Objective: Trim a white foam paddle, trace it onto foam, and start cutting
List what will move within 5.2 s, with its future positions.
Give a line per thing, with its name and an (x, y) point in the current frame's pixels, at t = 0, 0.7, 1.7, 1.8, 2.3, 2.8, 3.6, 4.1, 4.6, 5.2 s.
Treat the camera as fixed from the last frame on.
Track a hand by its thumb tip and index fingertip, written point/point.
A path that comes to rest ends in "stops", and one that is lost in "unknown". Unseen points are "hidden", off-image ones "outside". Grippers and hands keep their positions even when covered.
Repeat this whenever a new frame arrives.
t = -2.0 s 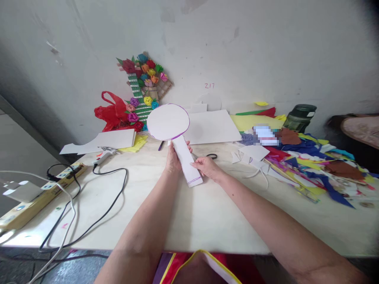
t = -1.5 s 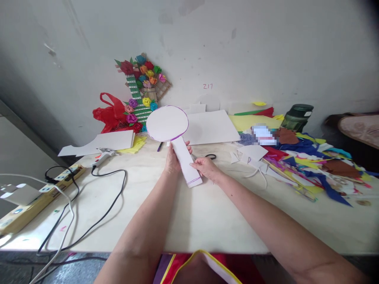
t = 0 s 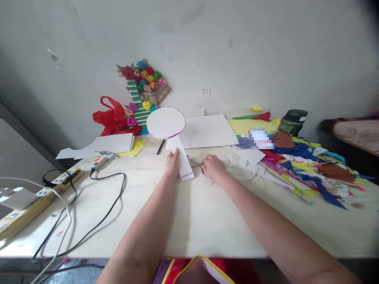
white foam paddle with purple outline: (172, 137) (171, 138) (178, 137) (176, 141) (173, 147) (175, 146) (175, 145) (181, 137) (165, 137) (163, 129)
black-handled scissors: (198, 164) (201, 165) (199, 160) (197, 159) (196, 160) (195, 162) (200, 159) (202, 154) stops
left hand: (179, 149)/(180, 151) (177, 149)/(179, 151) (188, 152)/(190, 152) (181, 148)/(184, 149) (175, 146)/(176, 149) (177, 146)/(179, 148) (176, 149)/(185, 144) (189, 152)/(193, 153) (177, 146)/(178, 151) (182, 150)/(181, 151)
right hand: (203, 166)/(203, 164) (211, 169)/(206, 162) (195, 166)/(197, 160) (194, 168)/(196, 161) (193, 166)/(195, 166) (192, 169)/(193, 167) (195, 167)/(197, 160) (196, 162)/(199, 155) (197, 162)/(201, 156) (199, 158)/(200, 159)

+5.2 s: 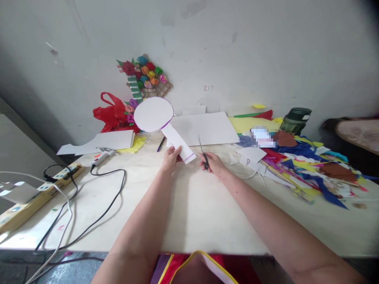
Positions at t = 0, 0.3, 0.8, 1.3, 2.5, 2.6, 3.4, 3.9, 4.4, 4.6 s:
white foam paddle with purple outline: (163, 126) (171, 127) (176, 127) (169, 121) (158, 124) stops
black-handled scissors: (204, 154) (203, 155) (203, 153) (202, 156) (196, 157) stops
left hand: (182, 147)/(182, 148) (183, 149)/(183, 151) (189, 152)/(190, 152) (189, 154)/(189, 151) (184, 152)/(184, 147) stops
right hand: (199, 155)/(200, 157) (199, 161)/(201, 156) (196, 158)/(200, 152) (197, 157)/(198, 157) (197, 168)/(199, 161) (197, 167)/(199, 161) (197, 167)/(199, 164) (196, 167)/(199, 165) (196, 167)/(196, 159) (196, 167)/(196, 159)

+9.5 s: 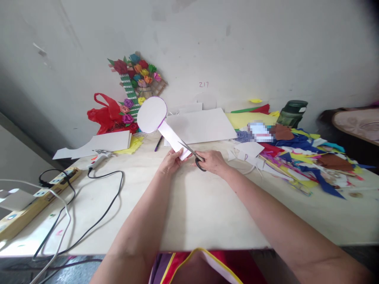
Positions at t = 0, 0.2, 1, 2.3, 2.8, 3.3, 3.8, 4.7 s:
white foam paddle with purple outline: (160, 125) (160, 126) (160, 126) (161, 122) (160, 122) (160, 123) (159, 123) (151, 123)
black-handled scissors: (194, 153) (193, 153) (195, 153) (195, 154) (194, 153) (194, 153) (195, 154) (206, 148)
right hand: (194, 162)/(194, 156) (194, 162)/(195, 157) (195, 160)/(195, 159) (195, 161)/(196, 158) (195, 163)/(196, 155) (195, 162)/(196, 156) (194, 163)/(197, 159) (202, 152)/(203, 151)

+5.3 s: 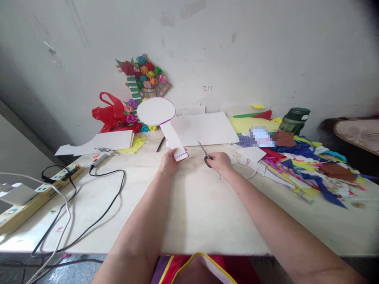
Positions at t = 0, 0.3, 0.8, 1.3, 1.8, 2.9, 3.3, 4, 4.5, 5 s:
black-handled scissors: (205, 154) (203, 155) (200, 153) (195, 158) stops
left hand: (177, 148)/(179, 143) (168, 144)/(178, 144) (169, 142)/(181, 142) unknown
right hand: (205, 159)/(207, 160) (204, 161)/(204, 156) (199, 159)/(199, 156) (194, 165)/(195, 160) (193, 169)/(194, 163) (192, 168)/(195, 160) (193, 167)/(194, 161) stops

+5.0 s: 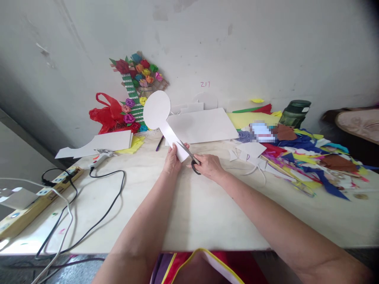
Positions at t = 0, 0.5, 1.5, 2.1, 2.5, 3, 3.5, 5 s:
white foam paddle with purple outline: (162, 123) (162, 122) (164, 117) (156, 114) (163, 114) (172, 117) (174, 121) (170, 120)
black-handled scissors: (191, 156) (201, 152) (202, 152) (176, 161) (163, 163) stops
left hand: (174, 143)/(177, 141) (174, 143)/(177, 143) (166, 142)/(178, 140) (158, 142)/(172, 137) (161, 143)/(176, 139) (171, 143)/(184, 141) (169, 141)/(187, 141) (180, 145)/(183, 149)
right hand: (191, 164)/(195, 162) (198, 157)/(202, 155) (205, 157)/(203, 156) (177, 161)/(176, 160) (178, 157)/(177, 153) (219, 150)/(221, 144) (216, 152)/(218, 146) (190, 156)/(193, 161)

